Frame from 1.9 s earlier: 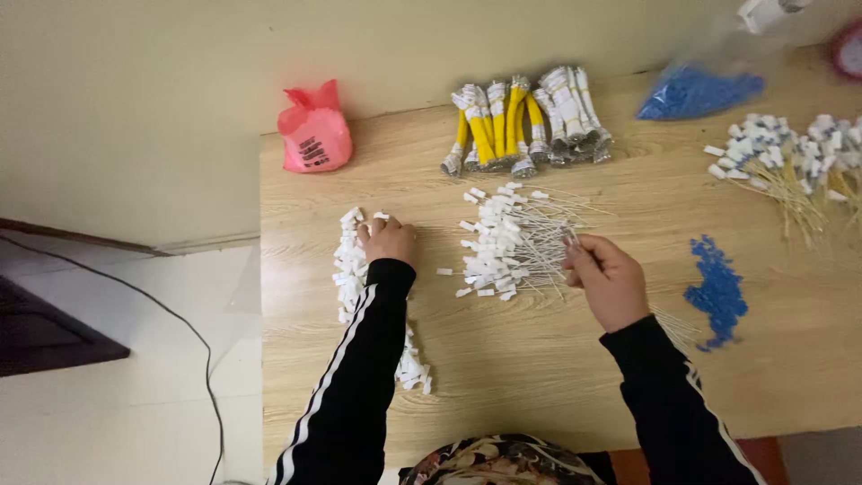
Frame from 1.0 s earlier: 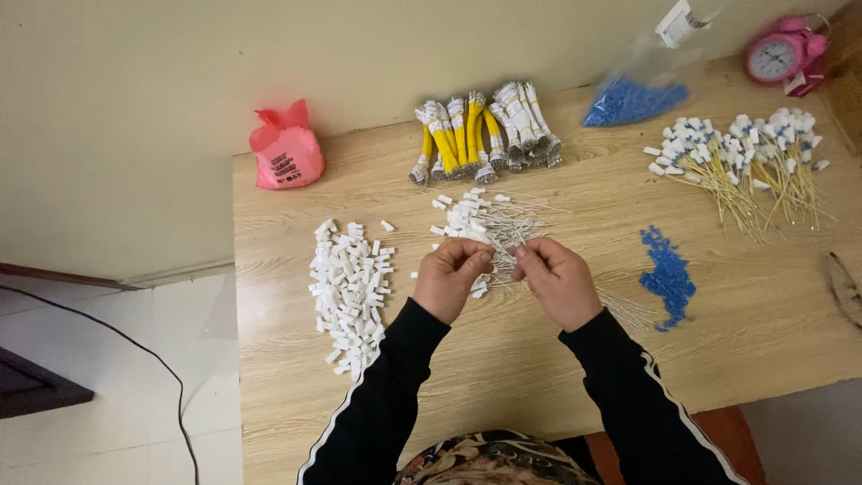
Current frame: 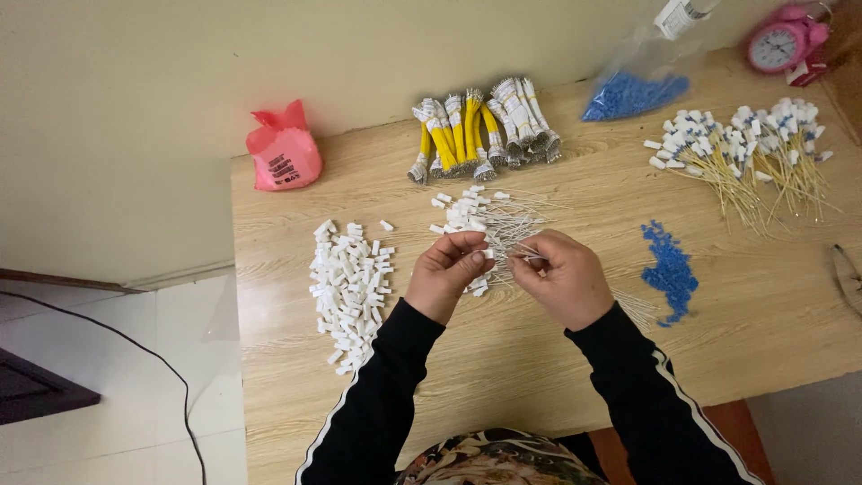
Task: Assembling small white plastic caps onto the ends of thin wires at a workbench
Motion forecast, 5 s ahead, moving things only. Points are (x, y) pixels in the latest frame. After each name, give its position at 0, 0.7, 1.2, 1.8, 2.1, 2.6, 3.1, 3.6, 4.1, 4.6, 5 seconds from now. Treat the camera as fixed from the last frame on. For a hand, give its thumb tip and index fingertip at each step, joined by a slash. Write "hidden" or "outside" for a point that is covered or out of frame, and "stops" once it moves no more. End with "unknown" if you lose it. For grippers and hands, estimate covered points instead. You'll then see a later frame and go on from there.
small bunch of thin white wires: (528, 255) (520, 260) (516, 255) (518, 245) (594, 217) (543, 238) (528, 251) (520, 265) (526, 260) (525, 263) (517, 265)
small white plastic cap: (488, 252) (491, 261) (491, 258) (487, 245) (462, 231) (407, 231) stops
small white plastic cap: (387, 225) (387, 225) (387, 225) (387, 225) (387, 225) (382, 217) (461, 249) (487, 263) (481, 256) (479, 255) (486, 258)
left hand: (483, 256)/(481, 237) (487, 264)/(483, 250) (483, 260)/(481, 248) (490, 249)/(483, 239) (459, 247)/(457, 235) (392, 227)/(385, 220) (471, 260)/(467, 239) (486, 264)/(486, 256) (476, 258)/(480, 244) stops
right hand: (508, 262)/(514, 255) (509, 266)/(507, 259) (509, 261)/(504, 256) (514, 246)/(519, 241) (586, 213)/(579, 211) (533, 244)/(532, 243) (503, 258)/(505, 251) (502, 266)/(503, 257) (505, 264)/(505, 257) (507, 262)/(509, 257) (505, 265)/(500, 256)

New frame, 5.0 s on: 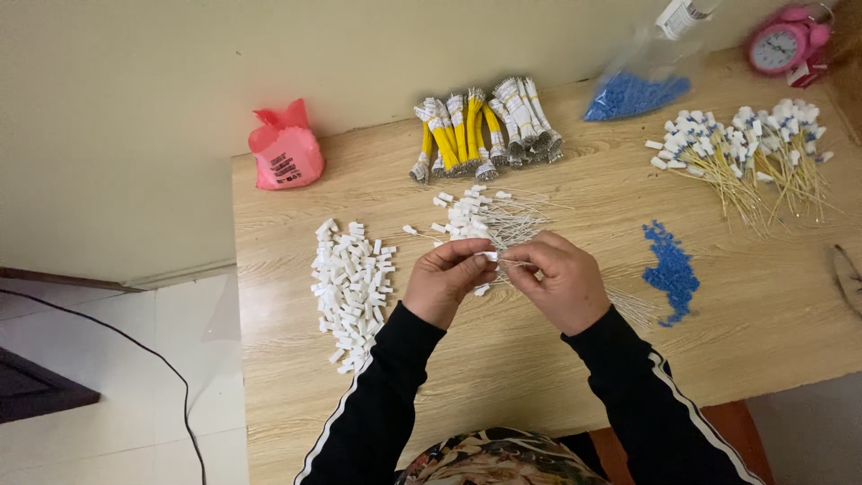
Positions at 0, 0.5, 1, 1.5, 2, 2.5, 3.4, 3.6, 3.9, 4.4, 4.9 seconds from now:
small bunch of thin white wires: (520, 263) (517, 255) (538, 236) (526, 240) (517, 247) (528, 240) (523, 249) (524, 249) (520, 251) stops
small white plastic cap: (489, 256) (490, 255) (464, 238) hidden hidden hidden hidden hidden hidden hidden hidden
small white plastic cap: hidden hidden hidden hidden (464, 232) (492, 247) (483, 246) (484, 245) (488, 250) stops
left hand: (484, 260)/(486, 244) (485, 260)/(487, 246) (468, 244)/(468, 234) (391, 256)/(383, 249) (465, 242)/(466, 223) (491, 248)/(494, 247) (475, 247)/(482, 236) (475, 246)/(484, 235) (477, 249)/(486, 238) stops
right hand: (508, 263)/(503, 254) (509, 258)/(509, 254) (535, 229)/(531, 237) (526, 237)/(520, 238) (512, 251)/(508, 249) (531, 241)/(524, 239) (511, 250)/(509, 248) (514, 249)/(513, 247) (510, 254)/(509, 249) stops

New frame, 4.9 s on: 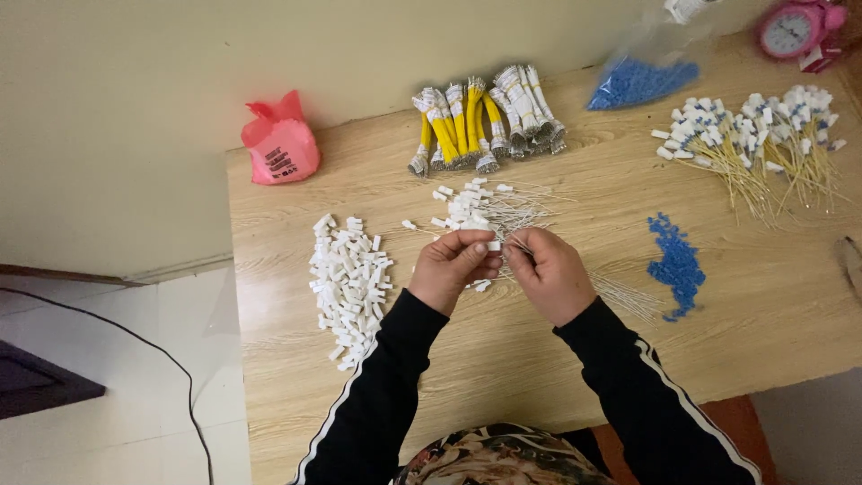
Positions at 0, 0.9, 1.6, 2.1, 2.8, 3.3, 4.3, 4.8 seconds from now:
small bunch of thin white wires: (519, 245) (552, 233) (533, 252) (535, 255) (519, 261) (514, 252) (541, 230) (541, 237)
left hand: (485, 247)/(490, 235) (378, 241)/(376, 238) (481, 256)/(483, 234) (484, 259)/(482, 232) (483, 261)/(484, 236) (483, 261)/(485, 246) (366, 229)/(356, 217) (374, 226)/(366, 219)
right hand: (510, 248)/(509, 248) (538, 234)/(534, 233) (515, 261)/(512, 256) (518, 259)/(520, 253) (510, 264)/(509, 258) (509, 257)/(507, 247) (542, 235)/(537, 234) (537, 237)/(535, 237)

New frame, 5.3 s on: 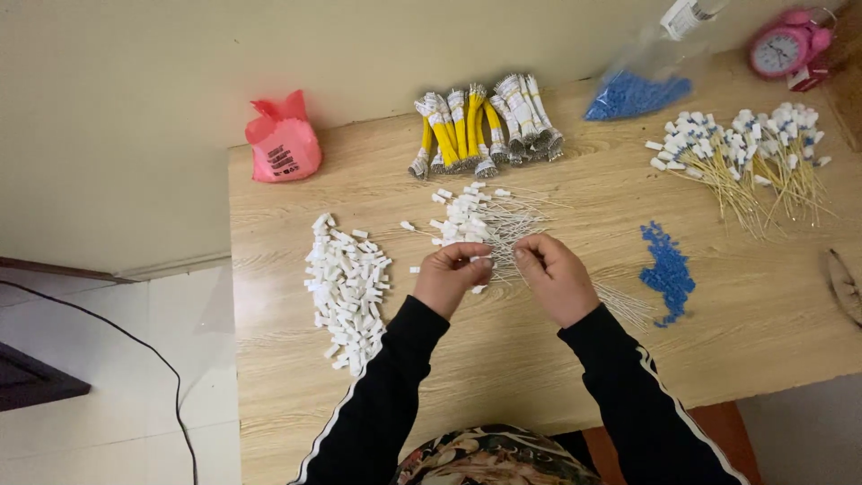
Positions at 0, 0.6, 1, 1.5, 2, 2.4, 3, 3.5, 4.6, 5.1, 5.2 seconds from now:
small bunch of thin white wires: (519, 251) (512, 258) (523, 260) (516, 261) (509, 258) (504, 255) (484, 242) hidden hidden hidden hidden
large bunch of thin white wires: (624, 303) (624, 303) (624, 303) (624, 303) (624, 303) (624, 303) (624, 303) (587, 283) (602, 273) (536, 256) (524, 259)
small white plastic cap: (480, 259) (492, 253) (484, 254) (489, 254) (491, 255) (490, 254) (464, 240) hidden hidden hidden hidden
small white plastic cap: hidden hidden hidden hidden hidden hidden hidden hidden (440, 293) (478, 264) (482, 263)
left hand: (490, 265)/(486, 250) (494, 256)/(494, 255) (478, 251)/(481, 238) (485, 250)/(482, 234) (484, 251)/(483, 235) (482, 248)/(484, 237) (407, 229)/(398, 218) (362, 233)/(358, 232) (444, 299)/(442, 284) (481, 270)/(483, 252) (485, 271)/(487, 254)
right hand: (518, 252)/(517, 249) (510, 258)/(508, 252) (511, 261)/(512, 255) (505, 261)/(508, 259) (503, 259)/(501, 253) (504, 257)/(502, 254) (476, 242)/(475, 239) (580, 290)/(590, 268) (598, 275)/(598, 290) (530, 263)/(525, 271) (523, 265)/(520, 273)

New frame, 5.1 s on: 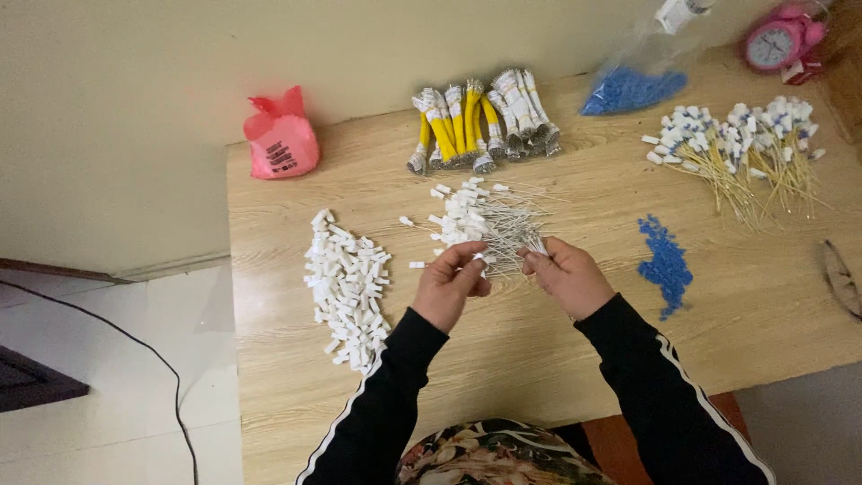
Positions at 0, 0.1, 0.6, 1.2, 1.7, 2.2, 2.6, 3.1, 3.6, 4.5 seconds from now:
large bunch of thin white wires: (536, 248) (523, 250) (496, 253) (520, 254) (516, 254) (513, 252) (504, 248) (584, 205) (539, 232) (523, 249)
small white plastic cap: (478, 257) (482, 256) (479, 254) (473, 256) (483, 264) (485, 260) (484, 260) (467, 230) hidden hidden
left hand: (481, 263)/(483, 246) (486, 264)/(487, 247) (482, 259)/(487, 261) (465, 251)/(479, 250) (475, 255)/(487, 257) (474, 252)/(484, 254) (479, 255)/(487, 258) (475, 241)/(468, 226) (390, 262)/(383, 257) (470, 250)/(480, 246)
right hand: (530, 256)/(525, 263) (523, 258)/(520, 266) (503, 261)/(498, 257) (505, 257)/(505, 249) (501, 268)/(507, 257) (500, 263)/(500, 254) (496, 267)/(499, 256) (586, 213)/(588, 223) (533, 243)/(534, 248) (510, 257)/(514, 256)

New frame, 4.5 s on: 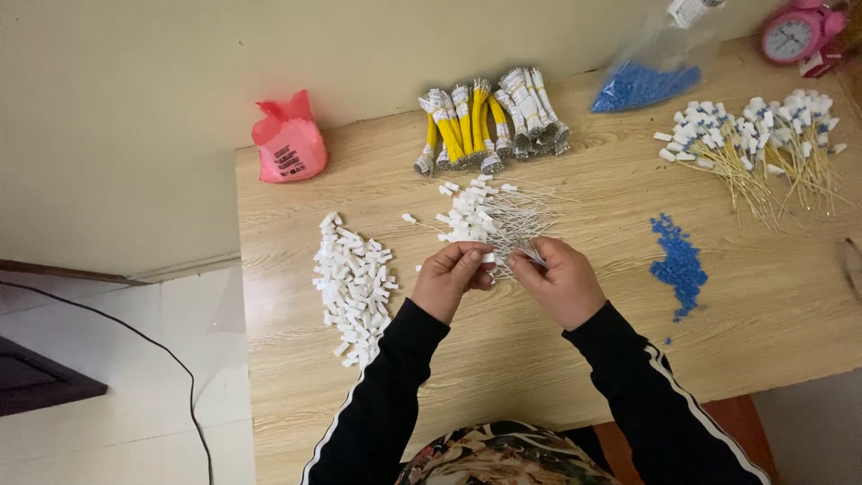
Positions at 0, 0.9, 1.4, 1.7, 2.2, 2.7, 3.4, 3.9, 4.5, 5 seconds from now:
large bunch of thin white wires: (532, 256) (526, 249) (531, 252) (529, 255) (527, 251) (518, 255) (525, 253) (598, 224) (541, 248) (531, 258)
small white plastic cap: (488, 257) (490, 252) (486, 250) (489, 252) (489, 253) (494, 256) (503, 248) hidden hidden hidden
left hand: (478, 253)/(488, 248) (481, 243)/(489, 241) (477, 242)/(487, 242) (479, 243)/(488, 245) (477, 244)/(487, 244) (488, 248)/(494, 248) (495, 244)/(497, 242) (421, 238)/(417, 224) (393, 258)/(384, 250) (472, 262)/(479, 247)
right hand: (519, 260)/(523, 259) (514, 254)/(519, 249) (515, 256)/(520, 251) (515, 258)/(519, 252) (517, 256)/(519, 249) (512, 260)/(514, 256) (522, 259)/(520, 252) (590, 221)/(580, 234) (531, 252)/(532, 265) (511, 264)/(517, 269)

